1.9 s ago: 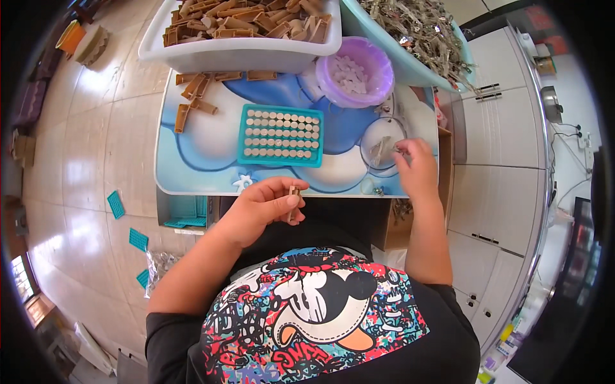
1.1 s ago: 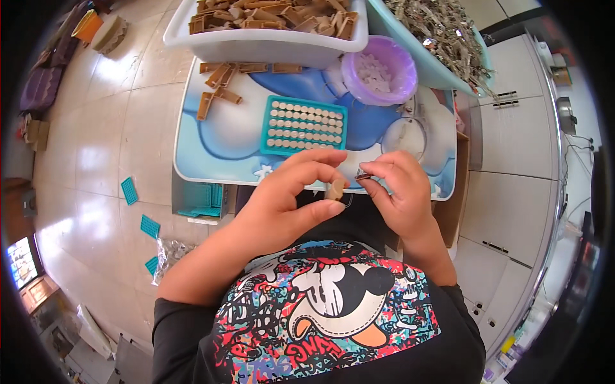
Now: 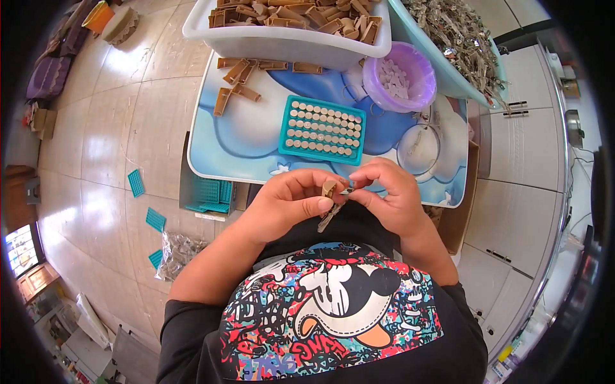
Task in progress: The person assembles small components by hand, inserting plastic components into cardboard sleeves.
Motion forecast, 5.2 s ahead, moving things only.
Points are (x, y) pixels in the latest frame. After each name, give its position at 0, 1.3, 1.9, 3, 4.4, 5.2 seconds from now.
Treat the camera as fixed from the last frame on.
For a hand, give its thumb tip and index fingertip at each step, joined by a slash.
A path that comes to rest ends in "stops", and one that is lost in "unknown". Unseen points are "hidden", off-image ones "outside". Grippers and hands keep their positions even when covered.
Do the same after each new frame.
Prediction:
small circuit board with LED string: (336, 204) (347, 197) (359, 171) (333, 186) stops
left hand: (330, 202)/(341, 187) (320, 182)/(339, 182) (336, 210)/(346, 201) (327, 184)/(337, 165) (324, 181)/(340, 173) (326, 182)/(339, 171)
right hand: (354, 195)/(354, 180) (355, 185)/(355, 178) (368, 170)/(373, 168) (345, 183)/(351, 178) stops

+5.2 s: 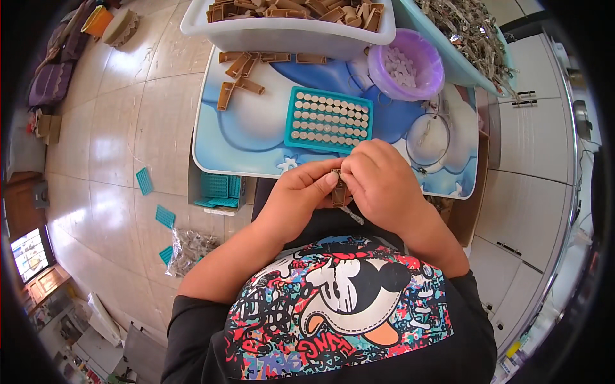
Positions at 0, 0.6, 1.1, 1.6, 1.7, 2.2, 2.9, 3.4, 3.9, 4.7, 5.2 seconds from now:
brown plastic shell half: (339, 190) (324, 169) (320, 161) (331, 174) (330, 173) (331, 166) (331, 166) (331, 164) (331, 166) (329, 166) (281, 158)
small circuit board with LED string: (341, 182) (325, 166) (324, 177) (326, 180) (326, 178) (329, 181) (329, 182) (330, 182) (330, 184) (327, 190) (295, 186)
silver button battery: hidden hidden hidden hidden hidden (357, 144) (337, 153) (333, 157) hidden hidden hidden
silver button battery: hidden hidden hidden hidden hidden hidden hidden (348, 145) (334, 157) hidden hidden
left hand: (334, 174)/(347, 162) (319, 159)/(326, 143) (313, 151)/(320, 137) (324, 165)/(332, 151) (326, 166)/(333, 151) (324, 159)/(329, 146) (324, 159)/(329, 146) (324, 157)/(330, 146) (326, 159)/(330, 147) (324, 158)/(329, 146) (273, 144)/(283, 136)
right hand: (350, 174)/(356, 172) (342, 187)/(348, 176) (332, 188)/(334, 179) (340, 162)/(345, 155) (342, 159)/(345, 153) (365, 148)/(366, 141) (348, 158)/(347, 149) (354, 149)/(358, 143) (343, 159)/(344, 150) (335, 159)/(340, 151) (282, 115)/(289, 107)

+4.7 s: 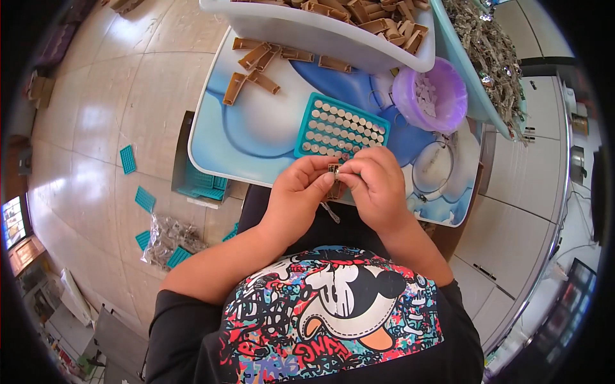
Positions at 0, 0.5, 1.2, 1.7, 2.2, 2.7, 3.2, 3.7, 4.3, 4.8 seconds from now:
brown plastic shell half: (334, 182) (288, 168) (286, 160) (321, 184) (319, 188) (317, 191) (334, 188) (352, 188) (339, 183) (338, 192)
brown plastic shell half: (265, 83) (265, 83) (294, 143) (334, 183) (327, 188) (325, 191) (340, 183) (354, 183) (343, 181) (342, 191)
small circuit board with LED string: (330, 206) (300, 201) (289, 200) (325, 217) (320, 225) (322, 227) hidden hidden (326, 224) (326, 226)
left hand: (331, 174)/(337, 161) (282, 153)/(292, 145) (274, 143)/(285, 137) (315, 165)/(330, 158) (308, 164)/(336, 159) (309, 167)/(333, 157) (339, 195)/(327, 142) (345, 199)/(347, 184) (339, 177)/(349, 154) (336, 173)/(350, 167)
right hand: (343, 176)/(350, 170) (298, 123)/(307, 116) (304, 164)/(300, 144) (329, 208)/(344, 166) (322, 211)/(337, 176) (322, 214)/(335, 180) (341, 201)/(345, 161) (366, 186)/(362, 167) (430, 95)/(428, 88) (443, 95)/(441, 92)

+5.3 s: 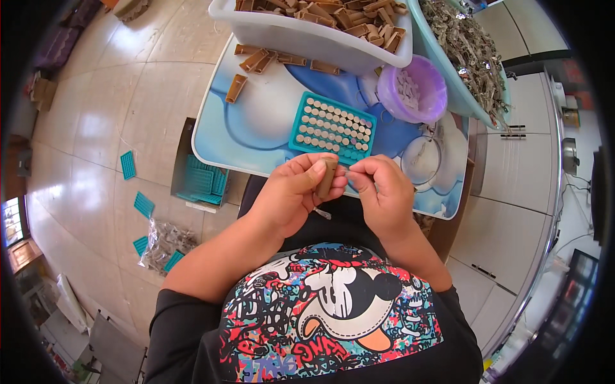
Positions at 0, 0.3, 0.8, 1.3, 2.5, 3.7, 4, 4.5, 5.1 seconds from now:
brown plastic shell half: (291, 60) (291, 60) (291, 60) (291, 60) (291, 60) (292, 60) (292, 60) (327, 228) (383, 210)
left hand: (320, 160)/(334, 158) (324, 159)/(340, 160) (330, 164)/(340, 164) (329, 164)/(340, 162) (329, 170)/(339, 166) (282, 68)/(284, 63) (283, 68)/(282, 66) (333, 247)/(341, 228) (383, 205)/(386, 185)
right hand: (354, 172)/(359, 168) (352, 176)/(359, 171) (349, 180)/(353, 172) (351, 180)/(355, 173) (348, 181)/(353, 175) (482, 204)/(486, 202) (445, 217)/(448, 215) (414, 196)/(422, 191) (407, 194)/(414, 191)

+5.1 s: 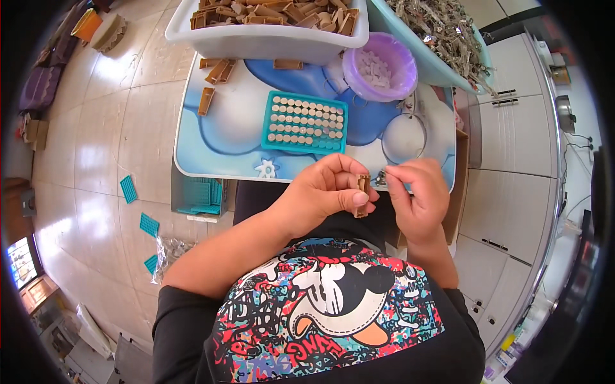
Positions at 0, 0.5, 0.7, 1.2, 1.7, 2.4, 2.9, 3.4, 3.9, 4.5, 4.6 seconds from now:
brown plastic shell half: (362, 196) (340, 182) (340, 182) (332, 181) (317, 162) (312, 161) (306, 179) (296, 169) stops
small circuit board with LED string: (380, 179) (346, 189) (343, 182) (331, 190) (321, 183) (314, 175) (305, 194) stops
silver button battery: hidden hidden hidden hidden hidden hidden hidden (309, 151) (301, 161) hidden hidden
left hand: (361, 191)/(364, 170) (333, 174)/(345, 153) (333, 178)/(347, 155) (329, 171)/(340, 158) (310, 153)/(315, 142) (307, 154)/(314, 143) (304, 168)/(314, 159) (290, 159)/(301, 155) stops
right hand: (389, 176)/(394, 172) (357, 182)/(364, 179) (351, 173)/(360, 171) (344, 173)/(350, 168) (331, 187)/(342, 174) (321, 187)/(323, 179) (320, 164)/(323, 158) (314, 154)/(320, 149) (313, 148)/(314, 140) (308, 163)/(310, 156) (308, 162)/(309, 154)

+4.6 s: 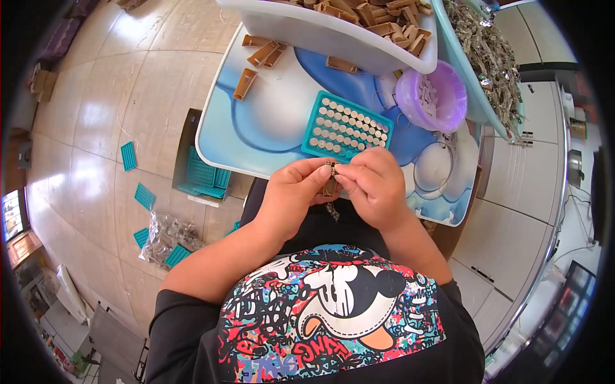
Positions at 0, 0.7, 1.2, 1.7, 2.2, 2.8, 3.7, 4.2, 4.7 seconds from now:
brown plastic shell half: (329, 180) (330, 179) (329, 180) (310, 178) (301, 170) (327, 185) (349, 195) (350, 195) (358, 196)
brown plastic shell half: (272, 57) (272, 57) (272, 57) (272, 57) (283, 71) (347, 174) (365, 202) (365, 198) (365, 195)
small circuit board with LED string: (332, 209) (334, 207) (332, 208) (323, 215) (313, 206) (327, 220) (349, 226) (348, 224) (344, 223)
left hand: (326, 166)/(335, 163) (325, 165)/(336, 163) (327, 166)/(336, 163) (309, 161)/(320, 159) (297, 152)/(310, 150) (329, 170)/(337, 169) (349, 173)/(360, 170) (346, 169)/(365, 170) (364, 199)/(358, 160)
right hand: (344, 174)/(348, 167) (344, 171)/(352, 167) (341, 173)/(347, 168) (324, 136)/(326, 127) (286, 76)/(287, 67) (347, 189)/(354, 176) (365, 217)/(386, 177) unknown

